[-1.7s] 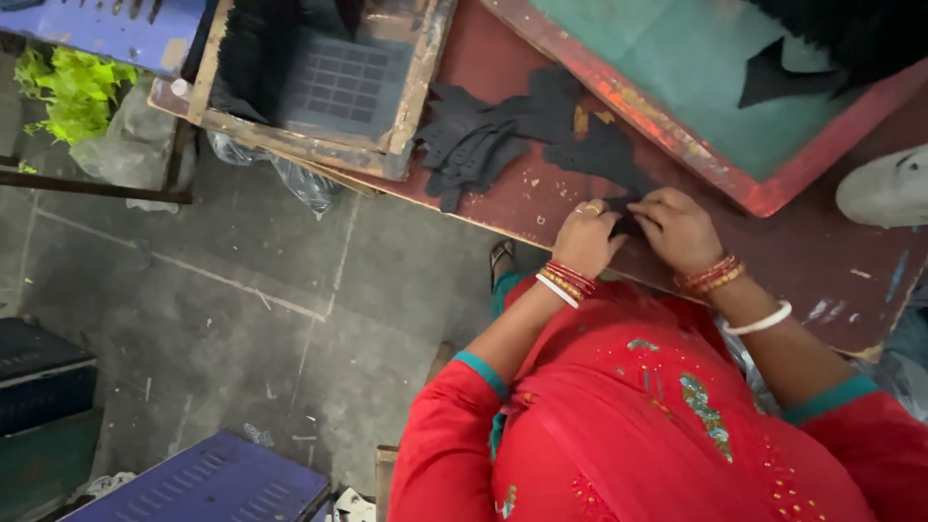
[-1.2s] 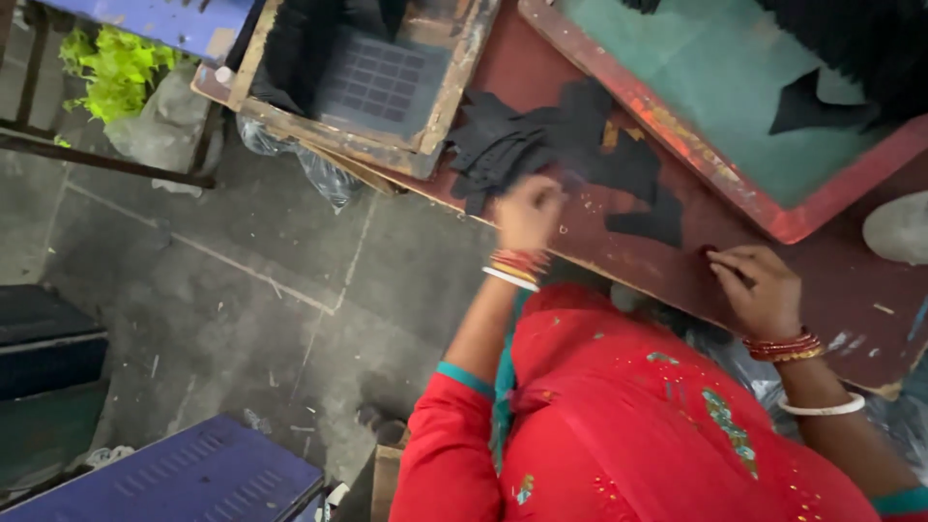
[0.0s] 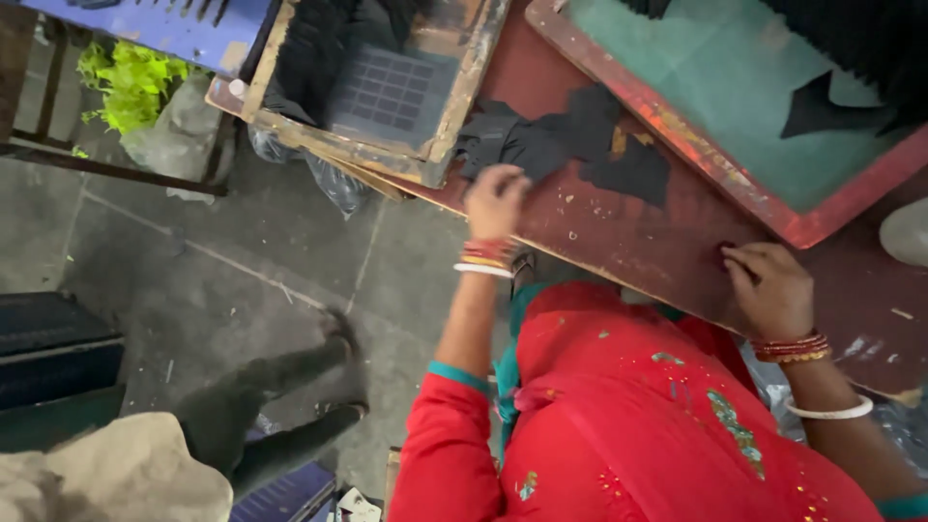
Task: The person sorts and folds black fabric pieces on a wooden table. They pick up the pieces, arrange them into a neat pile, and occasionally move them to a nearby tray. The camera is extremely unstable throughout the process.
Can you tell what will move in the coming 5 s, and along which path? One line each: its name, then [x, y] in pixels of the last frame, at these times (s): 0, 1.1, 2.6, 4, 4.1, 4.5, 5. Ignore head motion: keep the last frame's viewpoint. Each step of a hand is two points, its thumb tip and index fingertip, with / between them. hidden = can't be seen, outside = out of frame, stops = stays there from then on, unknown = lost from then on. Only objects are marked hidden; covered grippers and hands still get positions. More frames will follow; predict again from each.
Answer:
small dark red rag: [724, 252] hidden [702, 249] hidden hidden [711, 244] [686, 227]
small stack of black fabric pieces: [592, 119] [592, 119] [592, 119] [665, 200] [663, 205] [647, 204] [661, 193]
left hand: [529, 183]/[520, 173] [638, 242]/[639, 223] [491, 155]/[472, 138] [641, 235]/[642, 214] [641, 237]/[641, 215] [526, 171]/[507, 154] [637, 230]/[634, 205]
right hand: [727, 261]/[726, 251] [677, 261]/[676, 256] [711, 258]/[711, 247] [683, 255]/[670, 240] [690, 260]/[678, 247] [721, 251]/[718, 238] [698, 228]/[694, 214]

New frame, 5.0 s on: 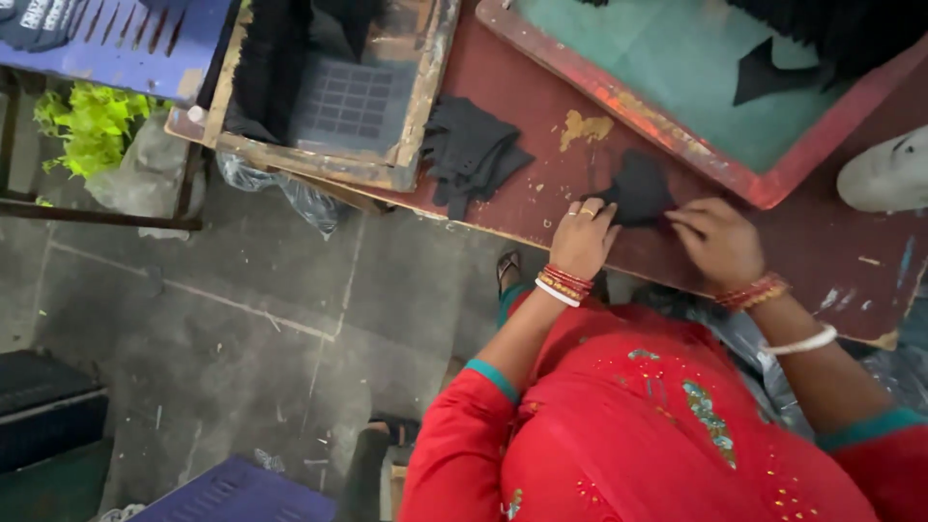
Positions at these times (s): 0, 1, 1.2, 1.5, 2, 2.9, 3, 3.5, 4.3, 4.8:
small dark red rag: [666, 220] [644, 230] [640, 232] [635, 234] [644, 231] [662, 226] [664, 225] hidden hidden hidden
small stack of black fabric pieces: [638, 190] [632, 192] [631, 188] [626, 189] [630, 191] [625, 188] [628, 192] [611, 191] [622, 189] [619, 188]
left hand: [619, 228]/[614, 204] [599, 225]/[589, 199] [616, 234]/[614, 213] [606, 228]/[602, 209] [538, 184]/[522, 160] [577, 210]/[566, 188] [552, 200]/[535, 177] [604, 221]/[594, 201] [611, 219]/[597, 208] [587, 217]/[573, 198]
right hand: [677, 220]/[672, 208] [651, 230]/[646, 219] [631, 213]/[628, 202] [650, 240]/[641, 231] [681, 238]/[676, 225] [675, 232]/[659, 221] [680, 228]/[669, 217] [618, 203]/[610, 193] [627, 204]/[620, 194] [664, 224]/[657, 215]

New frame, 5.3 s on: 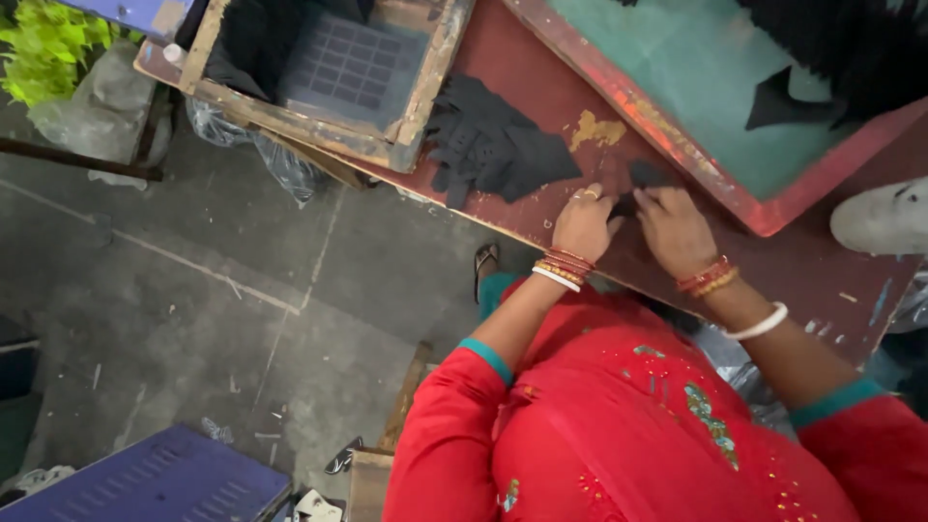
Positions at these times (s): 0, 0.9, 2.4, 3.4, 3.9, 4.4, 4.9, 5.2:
small stack of black fabric pieces: [635, 188] [636, 193] [568, 179] [567, 188] [567, 192] [579, 202] [423, 48] [412, 34]
left hand: [621, 220]/[613, 205] [611, 220]/[603, 196] [553, 211]/[533, 192] [557, 230]/[541, 181] [567, 221]/[549, 172] [560, 222]/[554, 175] [391, 89]/[354, 41] [395, 91]/[375, 50]
right hand: [641, 210]/[641, 194] [664, 213]/[662, 201] [574, 196]/[569, 160] [573, 219]/[561, 163] [584, 224]/[578, 163] [574, 219]/[577, 172] [429, 87]/[442, 41] [422, 64]/[443, 25]

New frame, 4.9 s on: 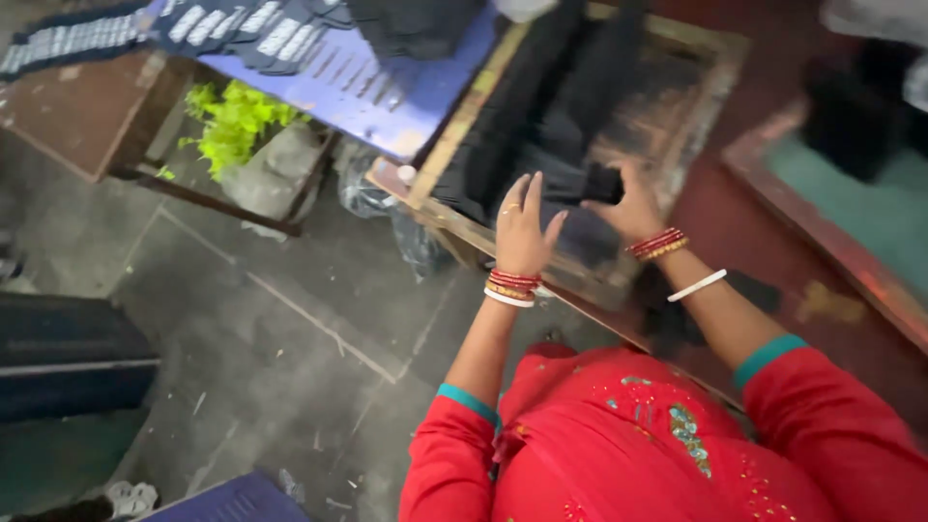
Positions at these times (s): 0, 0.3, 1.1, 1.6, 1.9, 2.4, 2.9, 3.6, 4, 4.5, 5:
pile of black fabric pieces: [696, 307] [696, 307] [696, 307] [681, 269] [701, 289] [704, 282] [707, 278] [725, 290] [745, 284] [719, 261] [737, 278]
small stack of black fabric pieces: [597, 183] [567, 154] [556, 137] stops
left hand: [566, 218]/[545, 176] [551, 208]/[539, 171] [555, 201]/[542, 167] [662, 282]/[650, 253] [669, 292]/[671, 260] [682, 306]/[633, 276] [711, 309]/[647, 268] [695, 316]/[661, 275] [705, 304]/[684, 265] [705, 283]/[672, 237] [700, 287]/[688, 244]
right hand: [585, 209]/[605, 172] [568, 179]/[596, 149] [686, 200]/[697, 174] [702, 310]/[711, 255] [734, 329]/[748, 286] [732, 304]/[703, 263] [656, 255]/[653, 222] [731, 310]/[703, 257] [736, 300]/[720, 231] [718, 281]/[719, 219] [728, 279]/[726, 253]

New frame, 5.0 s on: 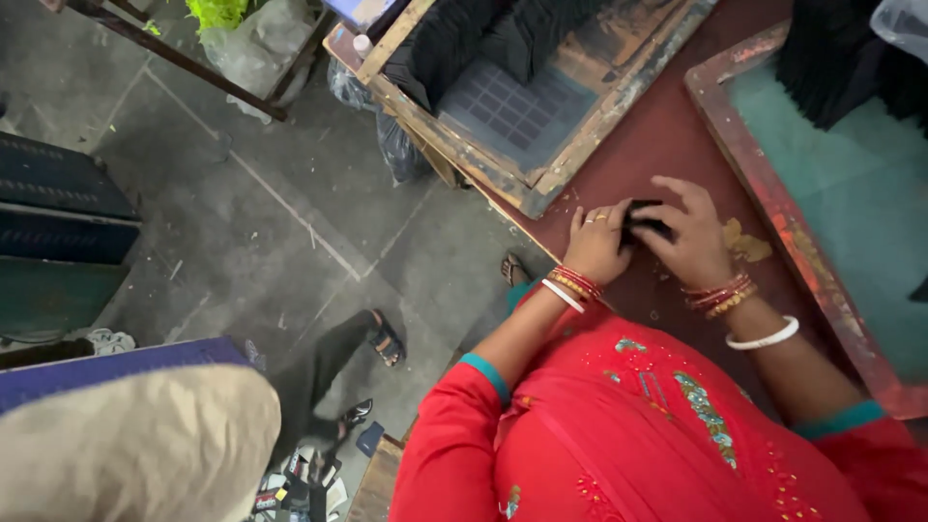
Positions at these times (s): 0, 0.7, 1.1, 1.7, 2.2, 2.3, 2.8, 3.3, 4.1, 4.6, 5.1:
pile of black fabric pieces: [645, 225] [656, 225] [655, 220] [631, 200] [509, 78] [508, 77] [515, 86] [528, 77] stops
bunch of black fabric pieces: [824, 78] [824, 78] [824, 78] [824, 78] [824, 78] [824, 78] [824, 78] [824, 78] [824, 78] [816, 139] [802, 147]
left hand: [628, 246]/[626, 198] [627, 246]/[630, 204] [648, 248]/[629, 195] [613, 233]/[633, 189] [515, 133]/[511, 86] [523, 128]/[514, 81] [533, 133]/[527, 84] [520, 115]/[513, 59] [771, 168]/[738, 84] [822, 189]/[807, 95] [792, 194]/[759, 114]
right hand: [645, 232]/[648, 204] [647, 249]/[674, 182] [655, 247]/[673, 188] [626, 238]/[648, 196] [521, 131]/[556, 108] [529, 131]/[554, 108] [530, 156]/[567, 122] [657, 248]/[695, 229] [791, 225]/[796, 204] [778, 214]/[796, 195] [781, 205]/[793, 191]

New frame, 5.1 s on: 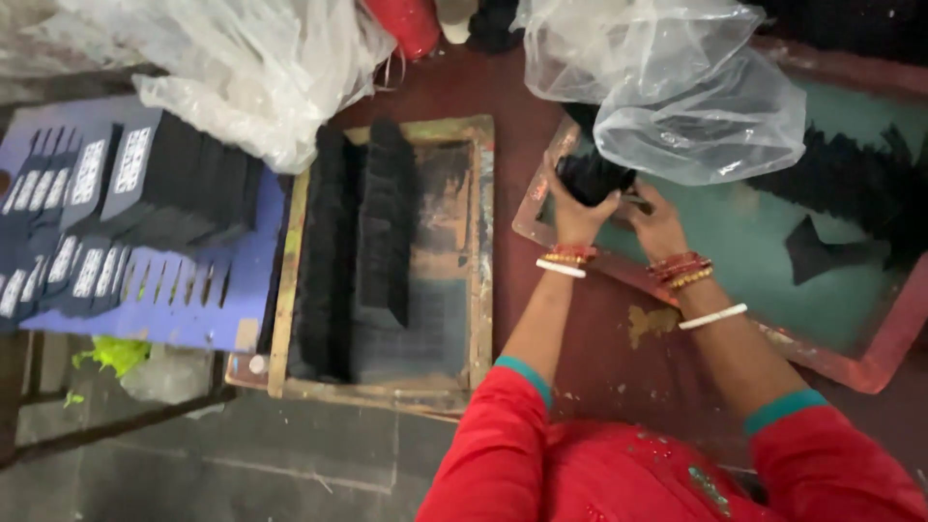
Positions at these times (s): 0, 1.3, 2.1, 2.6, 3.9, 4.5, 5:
white plastic bottle: hidden hidden [893, 264] [893, 264] [893, 264] [893, 264] [923, 290]
small dark red rag: hidden [771, 373] [718, 371] [686, 370] [697, 365] outside outside
bunch of black fabric pieces: [594, 175] [579, 333] [590, 326] [575, 311] stops
single black fabric piece: hidden hidden hidden [658, 365] [497, 347] [551, 383] [551, 383]
left hand: [620, 199]/[551, 160] [608, 377]/[538, 340] [602, 363]/[575, 297] [646, 379]/[640, 355] [506, 343]/[483, 331] [882, 350]/[902, 274] outside
right hand: [622, 206]/[621, 187] [624, 350]/[598, 328] [714, 332]/[694, 315] [697, 370]/[686, 357] [709, 362]/[697, 350] outside outside

